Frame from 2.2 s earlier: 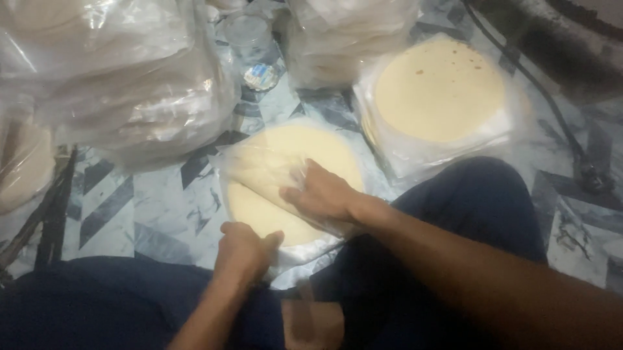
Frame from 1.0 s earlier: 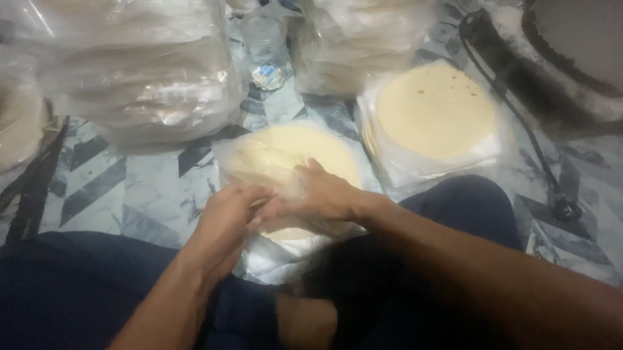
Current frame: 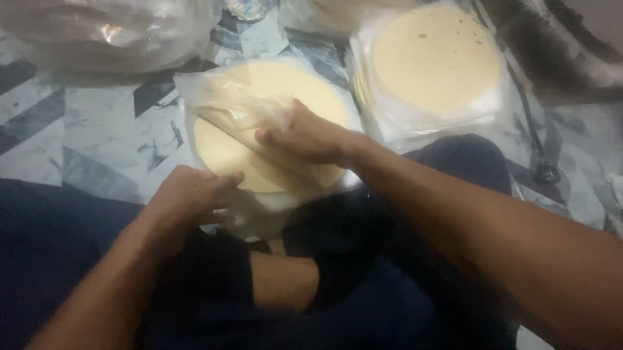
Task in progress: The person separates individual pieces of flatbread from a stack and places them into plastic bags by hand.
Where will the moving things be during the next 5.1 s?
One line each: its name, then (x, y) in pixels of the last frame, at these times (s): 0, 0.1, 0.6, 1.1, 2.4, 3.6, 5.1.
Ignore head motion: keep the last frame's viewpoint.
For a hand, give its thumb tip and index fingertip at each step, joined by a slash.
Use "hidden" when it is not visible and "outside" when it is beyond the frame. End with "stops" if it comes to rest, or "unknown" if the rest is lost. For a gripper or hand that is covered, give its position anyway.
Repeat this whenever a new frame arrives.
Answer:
batch of pale flatbreads with plastic sheets: (274, 107) (273, 111) (263, 109) stops
left hand: (241, 202)/(233, 198) (238, 193)/(233, 206) (222, 155)/(223, 150) (235, 137)/(233, 155) (229, 118)/(237, 122) (224, 148)/(218, 144) (238, 148)/(232, 147)
right hand: (254, 146)/(268, 132) (256, 137)/(264, 134) (254, 131)/(255, 126) (253, 125)/(256, 121) (239, 162)/(256, 126) (244, 118)/(265, 134) (242, 112)/(276, 140)

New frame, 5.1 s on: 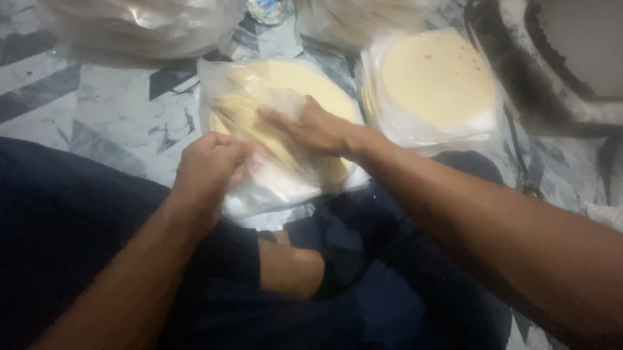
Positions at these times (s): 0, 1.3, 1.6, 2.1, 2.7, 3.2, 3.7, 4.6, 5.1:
left hand: (259, 148)/(249, 147) (238, 116)/(250, 148) (226, 151)/(230, 164) (245, 161)/(235, 167) (241, 153)/(241, 163) (237, 148)/(238, 159) (254, 136)/(245, 140) (264, 182)/(235, 178) (255, 136)/(255, 147)
right hand: (264, 115)/(293, 146) (242, 161)/(273, 129) (255, 135)/(273, 122) (262, 128)/(270, 123) (265, 127)/(273, 128) (269, 124)/(272, 121) (267, 124)/(275, 123) (268, 133)/(274, 134) (248, 184)/(279, 134)

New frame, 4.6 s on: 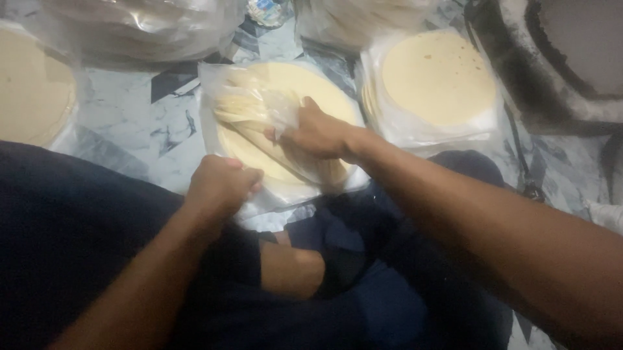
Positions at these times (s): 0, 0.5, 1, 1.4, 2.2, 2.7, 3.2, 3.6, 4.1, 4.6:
left hand: (266, 184)/(237, 180) (257, 138)/(257, 149) (258, 188)/(217, 174) (249, 173)/(250, 187) (244, 156)/(246, 162) (247, 153)/(248, 170) (247, 127)/(256, 149) (251, 183)/(205, 169) (245, 180)/(242, 183) (242, 154)/(237, 173)
right hand: (270, 134)/(276, 135) (250, 187)/(281, 135) (261, 133)/(292, 125) (265, 130)/(291, 126) (264, 129)/(288, 123) (271, 130)/(278, 123) (264, 172)/(284, 124) (269, 146)/(286, 124) (268, 132)/(269, 113) (265, 130)/(302, 150)

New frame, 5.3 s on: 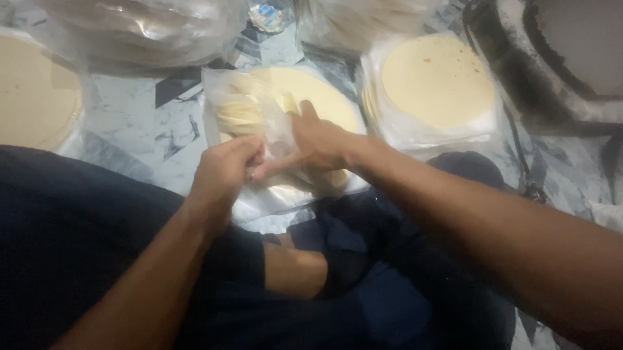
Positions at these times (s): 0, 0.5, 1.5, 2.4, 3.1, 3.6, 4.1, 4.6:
left hand: (253, 145)/(267, 164) (251, 173)/(227, 172) (247, 186)/(247, 181) (248, 155)/(241, 171) (240, 158)/(233, 157) (251, 176)/(250, 191) (249, 167)/(250, 181) (247, 157)/(240, 170)
right hand: (259, 176)/(280, 140) (271, 141)/(274, 122) (264, 137)/(269, 115) (264, 133)/(271, 110) (275, 152)/(286, 124) (283, 143)/(292, 126) (280, 141)/(291, 132) (286, 140)/(296, 129)

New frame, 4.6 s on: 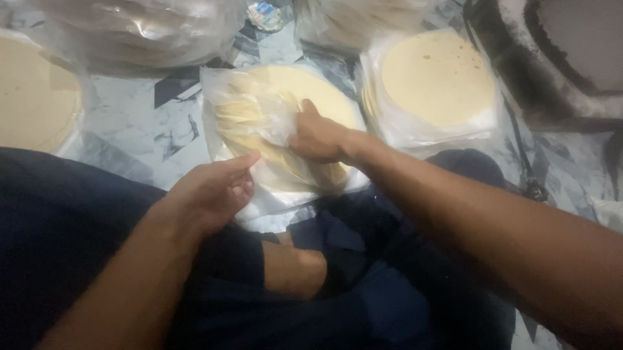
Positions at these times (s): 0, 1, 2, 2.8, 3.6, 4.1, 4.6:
batch of pale flatbreads with plastic sheets: (288, 117) (285, 115) (295, 123) (334, 118) (441, 84) (503, 92) (490, 99)
left hand: (251, 158)/(245, 171) (254, 174)/(227, 178) (250, 122)/(242, 138) (264, 127)/(247, 139) (389, 83)/(339, 102) unknown
right hand: (291, 140)/(301, 129) (287, 143)/(303, 148) (260, 147)/(296, 107) (352, 177)/(334, 184) (455, 150)/(457, 134) (478, 127)/(475, 104) (469, 111)/(474, 106)

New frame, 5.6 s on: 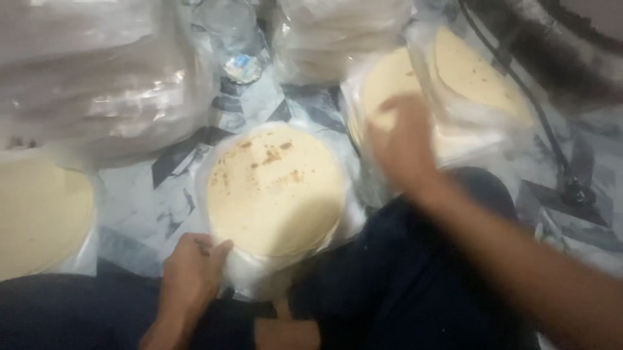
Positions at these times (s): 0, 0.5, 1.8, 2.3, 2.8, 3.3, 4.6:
brown-spotted flatbreads with plastic sheets: (276, 190) (260, 189) (272, 184) (279, 177) (276, 179) (281, 173) (282, 167)
left hand: (222, 249)/(210, 253) (207, 235)/(211, 242) (243, 222)/(231, 225) (241, 220)/(234, 219) (245, 225)/(243, 212) (244, 223)/(237, 214) (229, 223)/(226, 231)
right hand: (372, 130)/(382, 114) (207, 238)/(239, 234) (239, 218)/(237, 220) (261, 190)/(271, 191) (232, 204)/(246, 203) (250, 200)/(255, 201) (275, 188)/(267, 185)

